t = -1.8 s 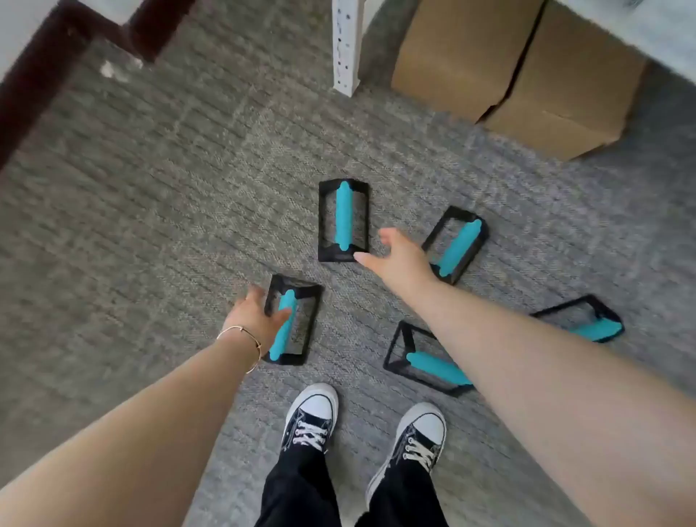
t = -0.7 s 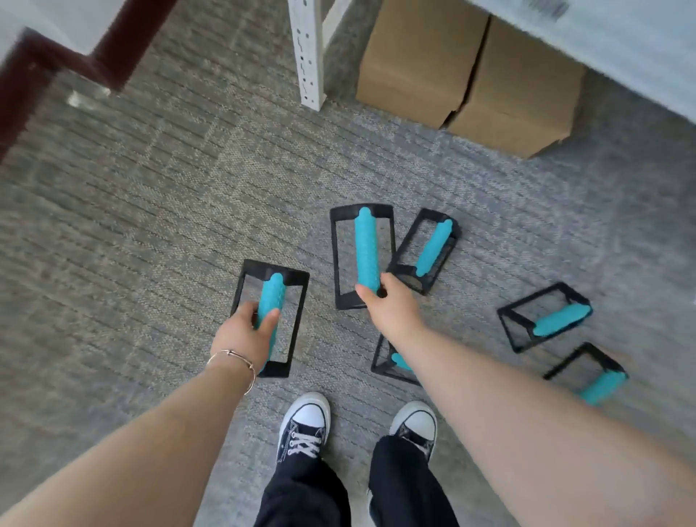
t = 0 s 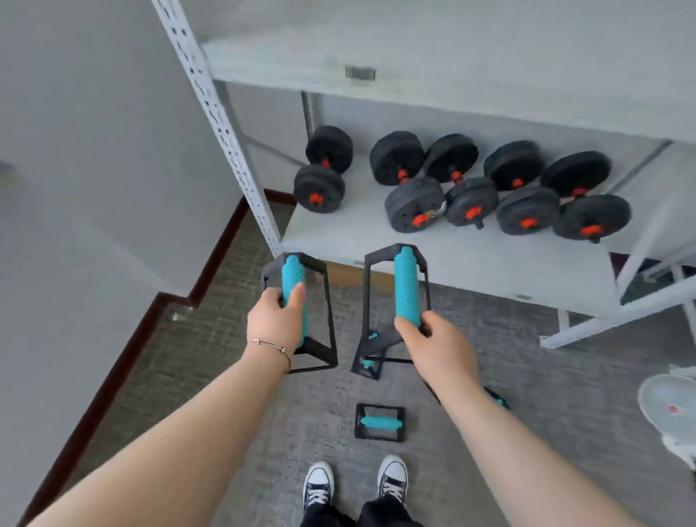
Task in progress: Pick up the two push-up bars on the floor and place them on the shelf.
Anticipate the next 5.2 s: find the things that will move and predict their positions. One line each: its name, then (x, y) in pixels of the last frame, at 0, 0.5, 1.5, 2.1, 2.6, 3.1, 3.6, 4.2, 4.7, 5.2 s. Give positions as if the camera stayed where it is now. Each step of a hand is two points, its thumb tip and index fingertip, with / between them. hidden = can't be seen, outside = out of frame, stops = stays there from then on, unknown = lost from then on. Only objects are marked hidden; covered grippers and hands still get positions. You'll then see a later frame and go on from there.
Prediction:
black push-up bar with teal grip: (298, 311) (355, 110) outside outside stops
black push-up bar with teal grip: (398, 304) (513, 106) outside (401, 4) stops
black push-up bar with teal grip: (370, 356) (370, 356) (370, 356) (370, 356) (370, 356) (370, 356) (370, 356) (370, 356) (370, 354) (371, 341)
black push-up bar with teal grip: (380, 422) (380, 422) (380, 422) (380, 422) (380, 422) (380, 422) (380, 422) (380, 422) (378, 423) (412, 407)
left hand: (300, 279)/(295, 298) (358, 49)/(349, 98) outside outside (389, 59)/(380, 8) (436, 241)/(424, 200) (390, 338)/(379, 318) (369, 370)/(360, 358) (371, 370)/(364, 365) (374, 362)/(364, 354)
right hand: (399, 316)/(413, 338) (530, 105)/(535, 147) outside outside (437, 72)/(473, 26) (495, 269)/(528, 241) (408, 378)/(425, 360) (368, 414)/(379, 397) (369, 418)/(377, 421) (415, 391)/(416, 400)

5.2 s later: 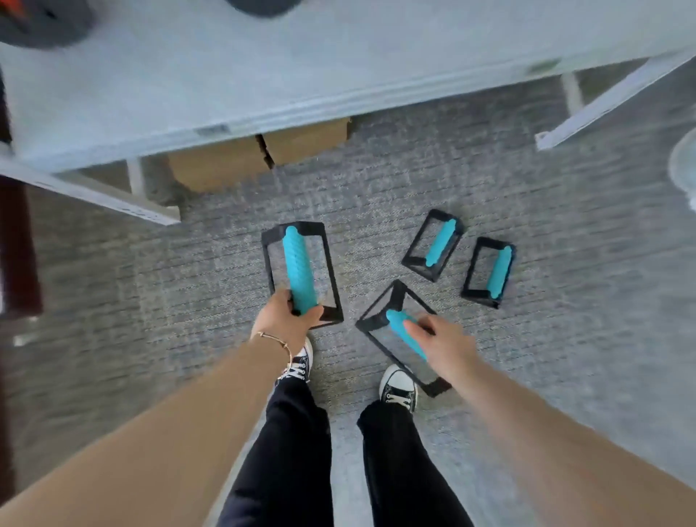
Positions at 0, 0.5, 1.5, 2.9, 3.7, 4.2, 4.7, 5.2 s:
black push-up bar with teal grip: (434, 244) (434, 244) (434, 244) (434, 244) (434, 244) (434, 244) (440, 246) (637, 168)
black push-up bar with teal grip: (489, 272) (489, 272) (489, 272) (489, 272) (489, 272) (489, 272) (492, 273) outside

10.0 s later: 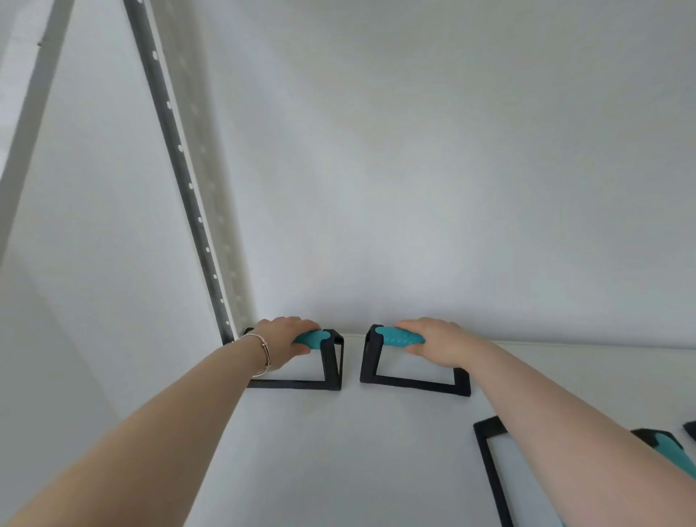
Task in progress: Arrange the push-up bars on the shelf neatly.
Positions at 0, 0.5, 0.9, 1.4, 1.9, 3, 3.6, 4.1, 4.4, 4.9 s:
black push-up bar with teal grip: (587, 473) (587, 473) (587, 473) (587, 473) (587, 473) (587, 473) (534, 520) (345, 494) (281, 467) (266, 439)
black push-up bar with teal grip: (689, 430) (689, 430) (689, 430) (689, 430) (689, 430) (689, 430) (604, 493) (506, 458) (456, 442) (421, 430)
left hand: (308, 343)/(319, 327) (313, 334)/(322, 318) (312, 336)/(321, 320) (313, 335)/(323, 320) (313, 334)/(319, 316) (612, 461)/(540, 437) (553, 476)/(506, 449) (369, 464)/(366, 420) (299, 447)/(321, 417) (278, 418)/(301, 391)
right hand: (406, 344)/(395, 328) (392, 328)/(386, 321) (390, 329)/(384, 321) (391, 329)/(384, 320) (390, 330)/(393, 320) (653, 451)/(695, 418) (640, 474)/(668, 460) (514, 457)/(507, 424) (448, 447)/(433, 411) (394, 427)/(383, 400)

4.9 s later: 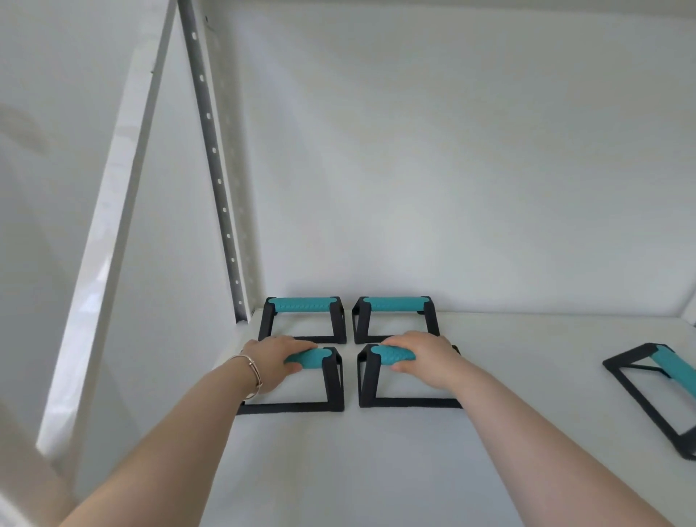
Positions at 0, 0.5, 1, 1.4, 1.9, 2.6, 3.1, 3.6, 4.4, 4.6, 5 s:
black push-up bar with teal grip: (289, 377) (296, 367) stops
left hand: (300, 358)/(316, 340) (306, 347)/(321, 332) (307, 346)/(322, 330) (307, 345)/(322, 330) (322, 326)/(316, 304) (317, 301)/(319, 297) (316, 300)/(319, 295) (316, 299)/(320, 295) (413, 295)/(397, 264) (496, 313)/(471, 281) (682, 354)/(633, 327)
right hand: (391, 359)/(382, 343) (384, 342)/(382, 333) (381, 342)/(380, 334) (383, 342)/(381, 334) (378, 329)/(387, 319) (377, 301)/(382, 302) (376, 300)/(381, 299) (375, 300)/(380, 299) (463, 302)/(481, 276) (550, 315)/(573, 289) outside

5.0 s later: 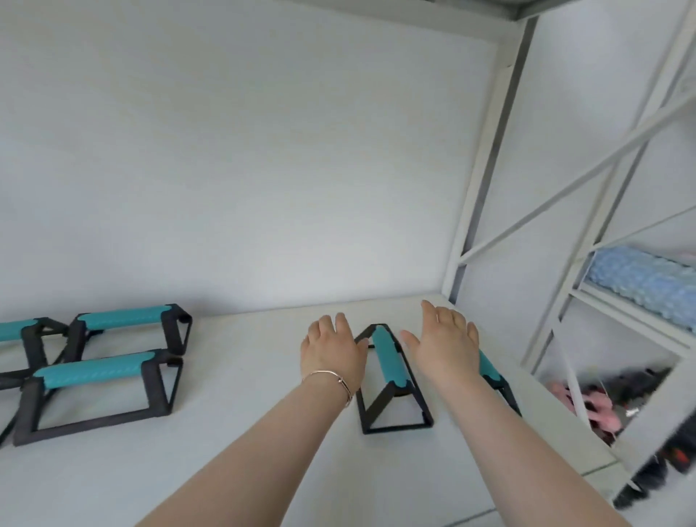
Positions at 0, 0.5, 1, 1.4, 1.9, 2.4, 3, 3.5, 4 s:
black push-up bar with teal grip: (391, 375) (380, 377) (286, 377) (38, 469) outside outside outside outside outside
black push-up bar with teal grip: (492, 382) (450, 373) (395, 371) (252, 410) (139, 462) (137, 459) (139, 456) (137, 456) (129, 453)
left hand: (360, 335)/(335, 314) (413, 353)/(380, 356) (319, 345)/(302, 339) (21, 440)/(27, 426) outside outside outside outside outside
right hand: (403, 324)/(425, 299) (445, 353)/(470, 327) (390, 355)/(397, 340) (176, 412)/(189, 396) (11, 471)/(28, 440) outside/(21, 441) outside/(27, 438) outside/(26, 437) outside/(30, 434)

